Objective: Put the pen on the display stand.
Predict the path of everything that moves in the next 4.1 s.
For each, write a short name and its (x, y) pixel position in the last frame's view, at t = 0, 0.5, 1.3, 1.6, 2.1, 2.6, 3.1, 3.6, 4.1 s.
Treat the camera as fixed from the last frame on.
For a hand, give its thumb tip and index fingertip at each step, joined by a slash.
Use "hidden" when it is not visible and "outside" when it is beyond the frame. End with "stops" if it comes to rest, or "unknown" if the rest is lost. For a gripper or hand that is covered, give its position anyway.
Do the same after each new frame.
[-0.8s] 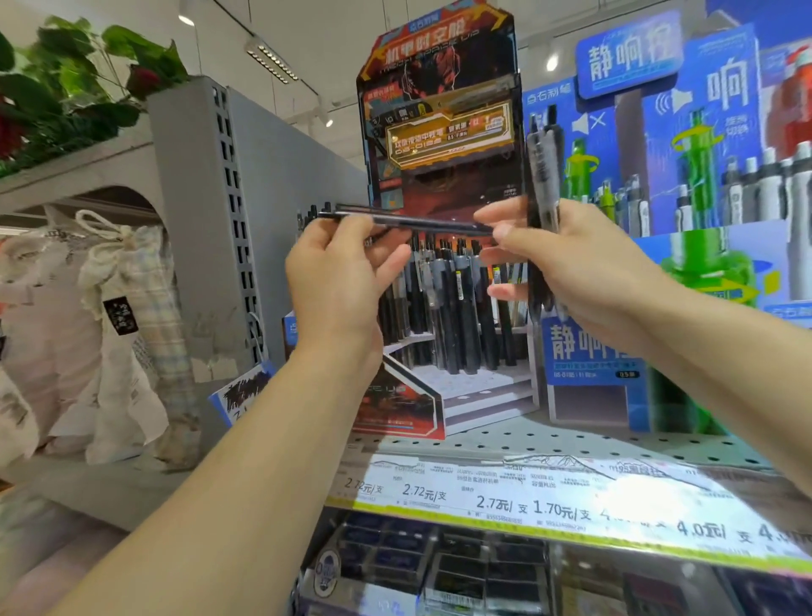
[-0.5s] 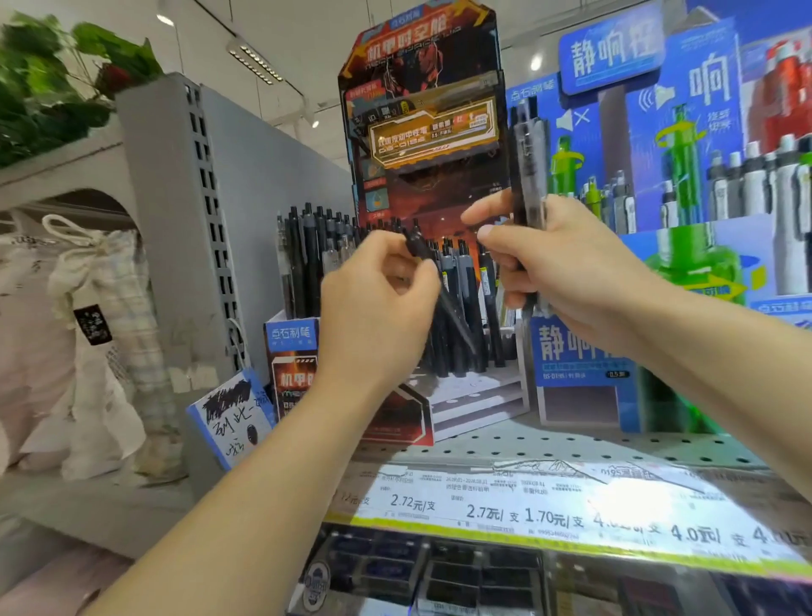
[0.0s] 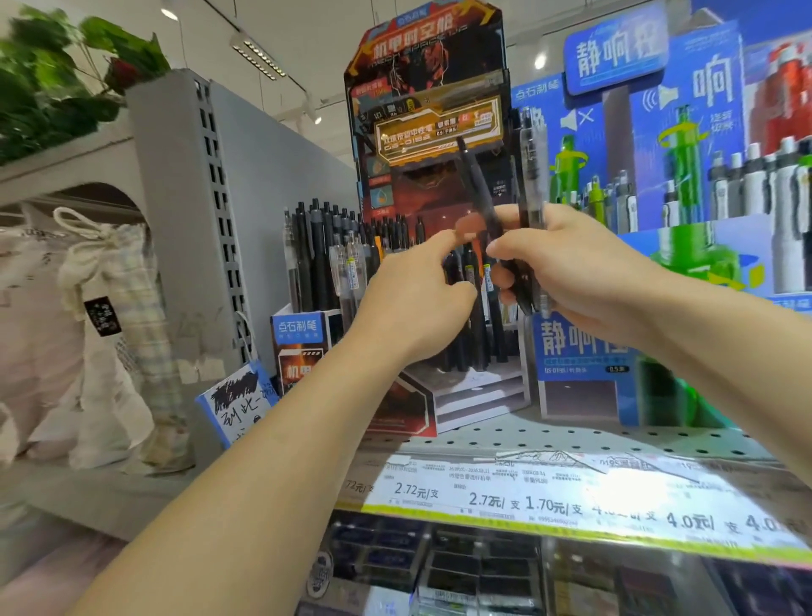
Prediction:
black click pen: (495, 226) (411, 250) hidden hidden hidden hidden hidden hidden hidden
black click pen: (521, 203) (552, 191) (509, 211) (484, 209) (419, 216) (477, 296) (492, 304) stops
clear gray click pen: (535, 210) (572, 199) (533, 202) (512, 206) (538, 191) (536, 200) (526, 215) (507, 215) (486, 289)
left hand: (464, 277)/(481, 224) (370, 215)/(376, 195) (422, 251)/(426, 214) (421, 267)/(423, 233) (377, 185)/(372, 177) (478, 260)/(471, 212) (481, 230)/(492, 205) (465, 254)/(476, 176) (395, 351)/(413, 315)
right hand: (487, 242)/(454, 231) (503, 238)/(465, 230) (496, 226)/(472, 215) (472, 223)/(443, 223) (497, 197)/(474, 179) (518, 165)/(492, 179) (507, 198)/(484, 180) (500, 198)/(486, 183) (476, 284)/(454, 202)

